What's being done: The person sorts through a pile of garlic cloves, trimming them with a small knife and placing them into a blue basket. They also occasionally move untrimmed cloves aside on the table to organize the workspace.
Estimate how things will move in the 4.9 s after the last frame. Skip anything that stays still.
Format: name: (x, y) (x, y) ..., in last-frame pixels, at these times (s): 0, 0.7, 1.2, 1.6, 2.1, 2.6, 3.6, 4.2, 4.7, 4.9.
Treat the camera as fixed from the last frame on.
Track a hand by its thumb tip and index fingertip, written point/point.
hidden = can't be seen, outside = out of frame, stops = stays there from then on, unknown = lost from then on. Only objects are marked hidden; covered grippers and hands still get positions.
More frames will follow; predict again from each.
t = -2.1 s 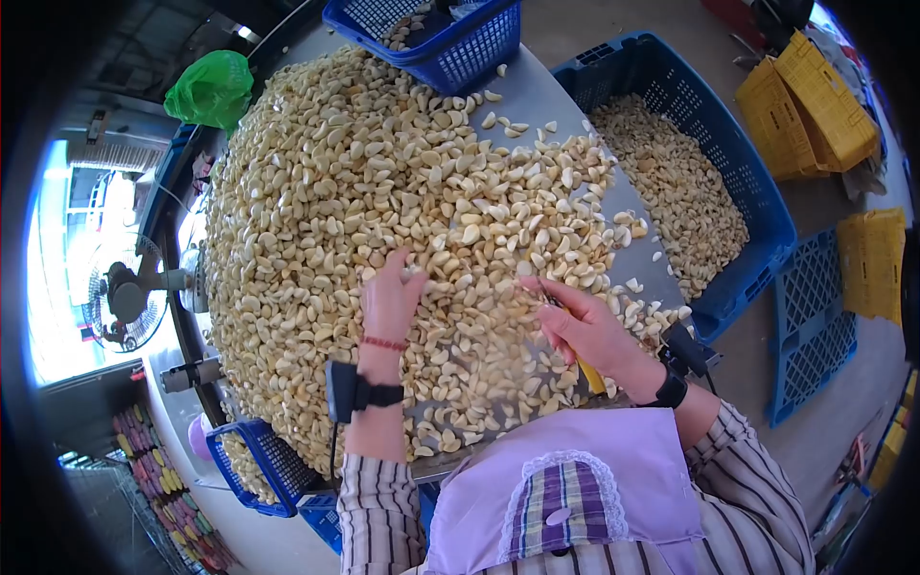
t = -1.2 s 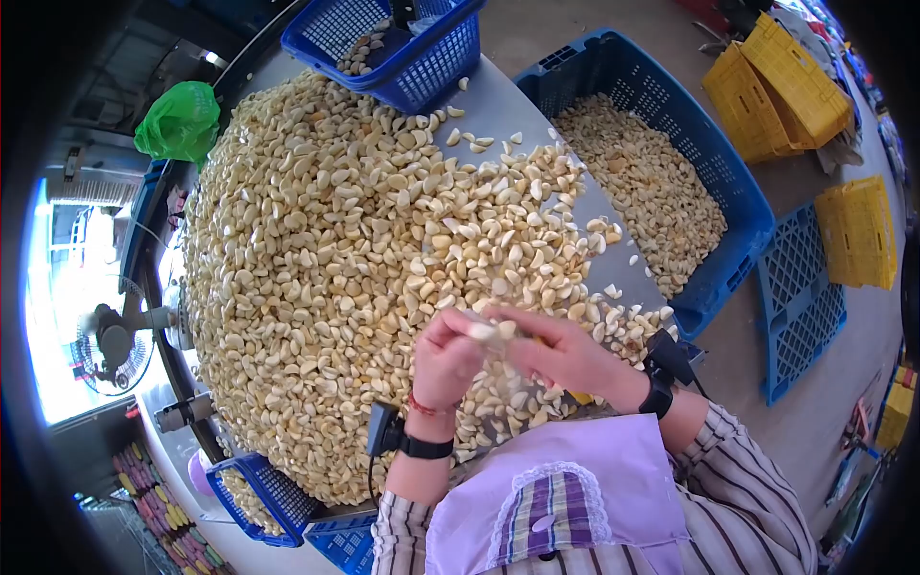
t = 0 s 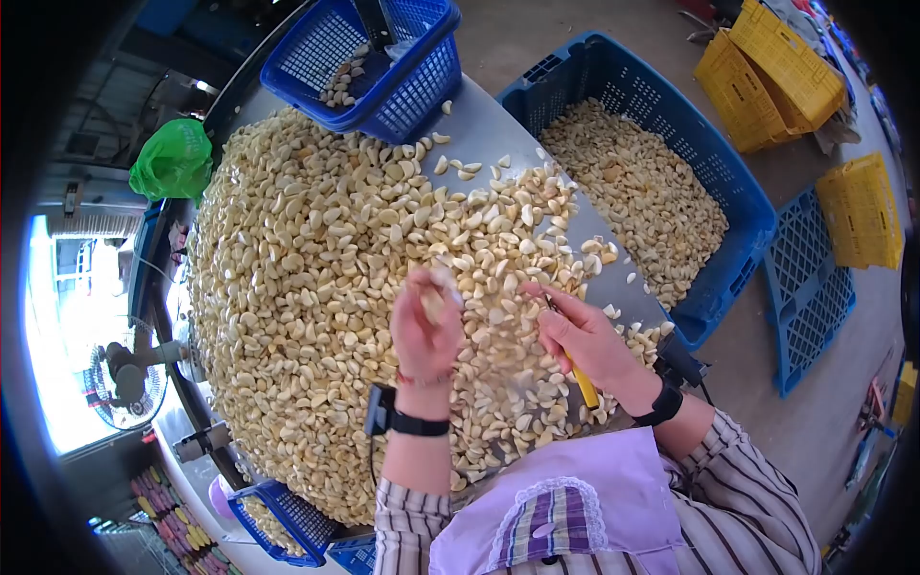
small yellow-handled knife: (571, 352) (571, 356) (553, 366) (577, 355) (591, 343) (564, 394) (539, 397) (557, 387) (561, 380) (567, 384)
handful of garlic cloves: (434, 299) (419, 226) (479, 355) (482, 315) (485, 270) (516, 359) (467, 372) (407, 306) (388, 306) (398, 332)
left hand: (418, 281)/(434, 274) (436, 228)/(426, 219) (512, 357)/(494, 348) (450, 234)/(458, 239) (492, 275)/(487, 268) (522, 371)/(507, 367) (461, 377)/(455, 376) (420, 299)/(406, 302) (400, 299)/(399, 294) (420, 287)/(415, 281)
right hand: (540, 319)/(526, 290) (539, 328)/(527, 296) (521, 373)/(510, 312) (546, 327)/(531, 292) (563, 322)/(552, 282) (529, 381)/(509, 335) (506, 410)/(492, 352) (523, 367)/(507, 328) (528, 361)/(514, 323) (534, 363)/(519, 324)

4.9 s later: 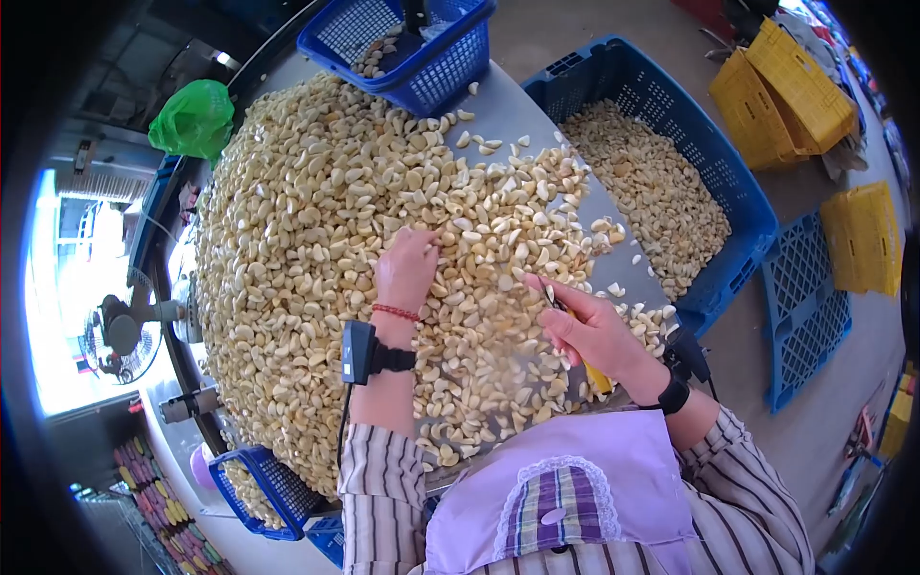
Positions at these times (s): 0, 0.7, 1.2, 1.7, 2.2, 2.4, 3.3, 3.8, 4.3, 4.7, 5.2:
small yellow-handled knife: (576, 341) (523, 381) (555, 355) (550, 359) (536, 365) (543, 364) (592, 330) (636, 301) (661, 291) (642, 292) (659, 296)
handful of garlic cloves: (411, 285) (454, 396) (231, 474) hidden hidden hidden hidden hidden hidden hidden hidden
handful of garlic cloves: hidden hidden hidden hidden hidden (462, 338) (456, 303) hidden hidden hidden (465, 219)
left hand: (434, 247)/(430, 242) (437, 394)/(436, 388) (227, 469)/(213, 476) (429, 359)/(417, 347) (458, 348)/(445, 331) (456, 345)/(456, 344) (446, 313)/(449, 307) (550, 299)/(552, 263) (472, 256)/(473, 245) (477, 233)/(466, 217) (472, 227)/(469, 224)
right hand: (546, 314)/(532, 280) (494, 392)/(475, 348) (529, 323)/(517, 291) (518, 351)/(512, 315) (500, 365)/(495, 332) (505, 367)/(498, 320) (573, 293)/(558, 266) (630, 240)/(613, 220) (662, 226)/(642, 214) (638, 235)/(618, 224) (653, 241)/(634, 226)

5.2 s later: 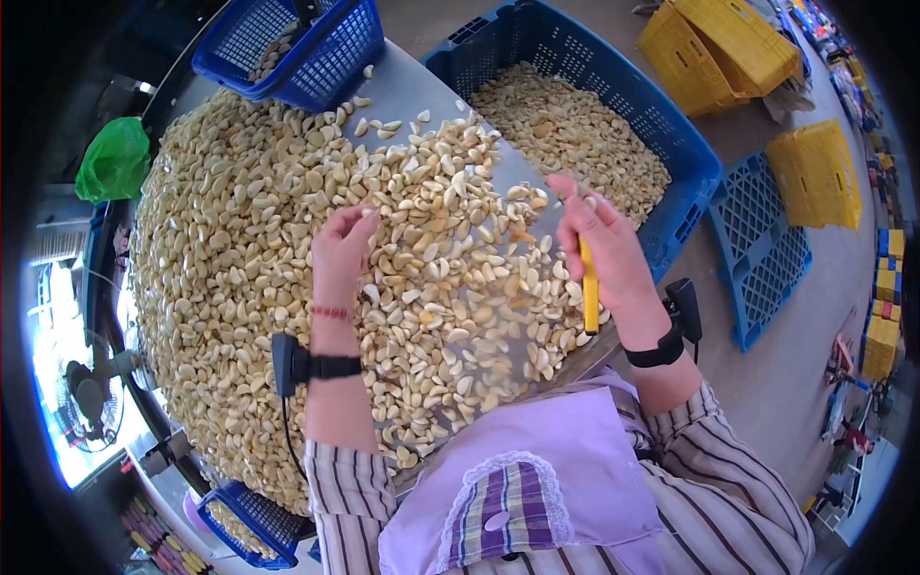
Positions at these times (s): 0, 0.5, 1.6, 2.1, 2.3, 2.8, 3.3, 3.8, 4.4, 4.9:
small yellow-handled knife: (586, 263) (498, 339) (509, 351) (601, 285) (624, 283) (582, 306) (587, 308) (658, 272) (507, 367) (519, 342)
handful of garlic cloves: (365, 213) (442, 311) (438, 334) hidden hidden hidden (435, 353) (431, 356) (425, 361) (279, 458)
left hand: (373, 220)/(371, 217) (447, 321)/(432, 315) (431, 347)/(426, 340) (495, 318)/(500, 316) (506, 314)/(499, 316) (422, 347)/(427, 343) (459, 354)/(467, 345) (510, 343)/(515, 337) (439, 361)/(421, 358) (256, 467)/(255, 450)
right hand: (569, 203)/(548, 188) (461, 341)/(437, 284) (475, 353)/(458, 302) (577, 234)/(555, 211) (612, 223)/(586, 198) (556, 253)/(534, 232) (559, 256)/(537, 233) (657, 207)/(630, 181) (473, 391)/(446, 318) (481, 315)/(457, 277)

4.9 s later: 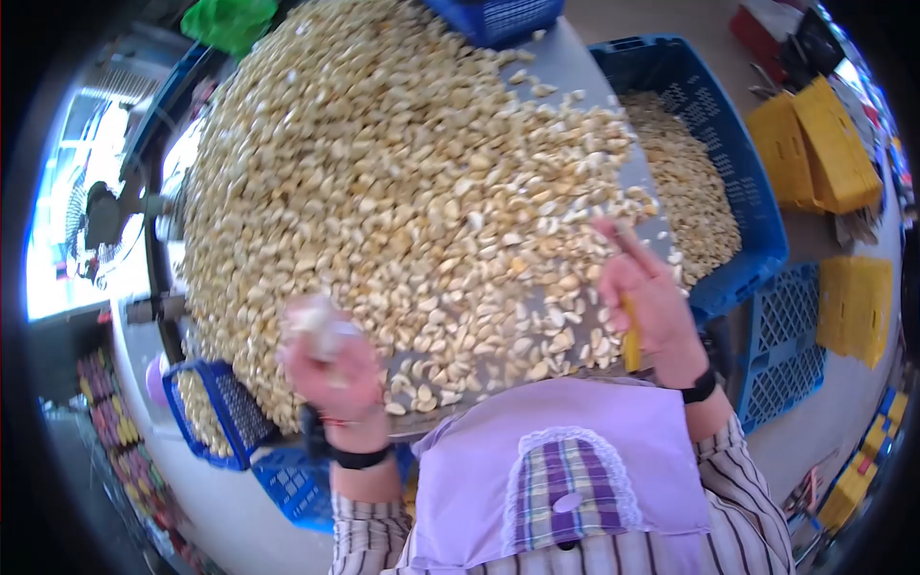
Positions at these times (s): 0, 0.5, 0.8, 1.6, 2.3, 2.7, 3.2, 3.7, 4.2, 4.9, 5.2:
small yellow-handled knife: (630, 305) (616, 285) (627, 276) (626, 276) (542, 314) (572, 298) (587, 286) (579, 293) (566, 294) (584, 293) (580, 286)
handful of garlic cloves: hidden hidden hidden hidden (491, 284) (464, 314) (458, 210) (485, 237) (512, 267) (490, 246) (481, 238)
left hand: (289, 336)/(296, 318) (274, 364)/(249, 340) (460, 381)/(487, 368) (413, 248)/(410, 229) (485, 297)/(482, 287) (470, 288)/(473, 268) (460, 212)/(455, 210) (457, 239)/(458, 231) (508, 277)/(507, 272) (475, 197)/(466, 196) (486, 242)/(479, 233)
right hand: (610, 267)/(594, 228) (600, 240)/(586, 210) (611, 226)/(592, 196) (611, 218)/(591, 203) (515, 326)/(506, 261) (535, 290)/(519, 250) (558, 269)/(543, 232) (548, 265)/(528, 237) (539, 289)/(522, 242) (555, 257)/(537, 228) (550, 270)/(541, 223)

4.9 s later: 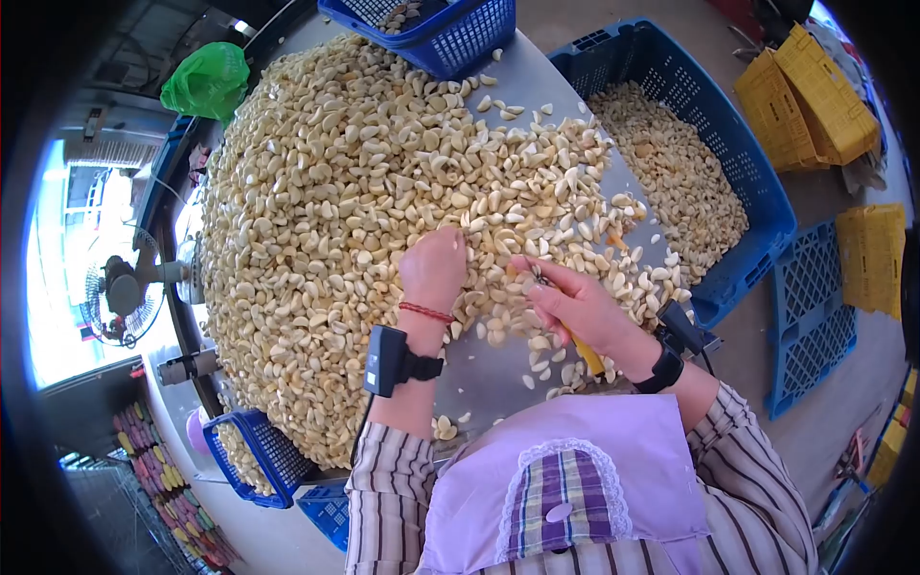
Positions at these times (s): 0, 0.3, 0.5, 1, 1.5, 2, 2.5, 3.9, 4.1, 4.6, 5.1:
small yellow-handled knife: (568, 321) (562, 315) (544, 324) (567, 317) (567, 316) (558, 314) (553, 342) (550, 318) (553, 314) (570, 313) (554, 303)
handful of garlic cloves: (473, 289) (464, 282) (485, 312) (477, 299) (469, 287) (461, 275) (488, 314) (482, 313) (480, 310) (450, 191) (506, 286)
left hand: (458, 237)/(450, 237) (468, 285)/(462, 276) (498, 315)/(486, 303) (390, 217)/(402, 232) (418, 220)/(402, 222) (462, 281)/(457, 265) (482, 319)/(479, 310) (498, 310)/(495, 296) (492, 312)/(488, 301) (447, 198)/(437, 191) (498, 272)/(506, 282)
right hand: (532, 292)/(516, 263) (527, 306)/(517, 258) (515, 332)/(499, 279) (536, 288)/(517, 259) (535, 290)/(524, 259) (523, 314)/(513, 264) (521, 322)/(500, 284) (522, 329)/(510, 263) (521, 315)/(511, 265) (540, 280)/(527, 248) (524, 309)/(526, 244)

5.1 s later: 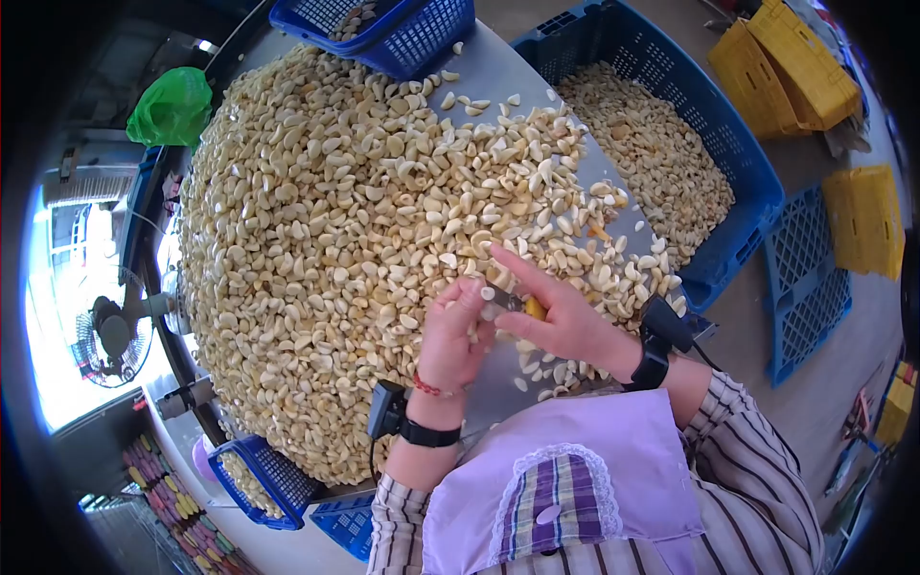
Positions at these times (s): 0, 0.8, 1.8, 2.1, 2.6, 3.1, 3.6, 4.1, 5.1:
small yellow-handled knife: (535, 310) (556, 306) (517, 360) (535, 342) (533, 343) (504, 383) (518, 362) (530, 360) (502, 372)
handful of garlic cloves: (483, 296) hidden (458, 358) (342, 337) (362, 300) (430, 395) hidden hidden hidden
left hand: (473, 283)/(484, 291) (386, 207)/(382, 199) (468, 366)/(455, 363) (336, 314)/(336, 300) (366, 299)/(365, 298) (435, 402)/(429, 397) (219, 478)/(216, 479) (372, 350)/(358, 348) (430, 354)/(429, 344)
right hand: (504, 320)/(500, 250) (526, 274)/(516, 243) (486, 370)/(460, 322) (500, 329)/(482, 290) (497, 345)/(481, 298) (476, 402)/(443, 358) (483, 349)/(465, 310) (493, 346)/(479, 307) (473, 391)/(454, 328)

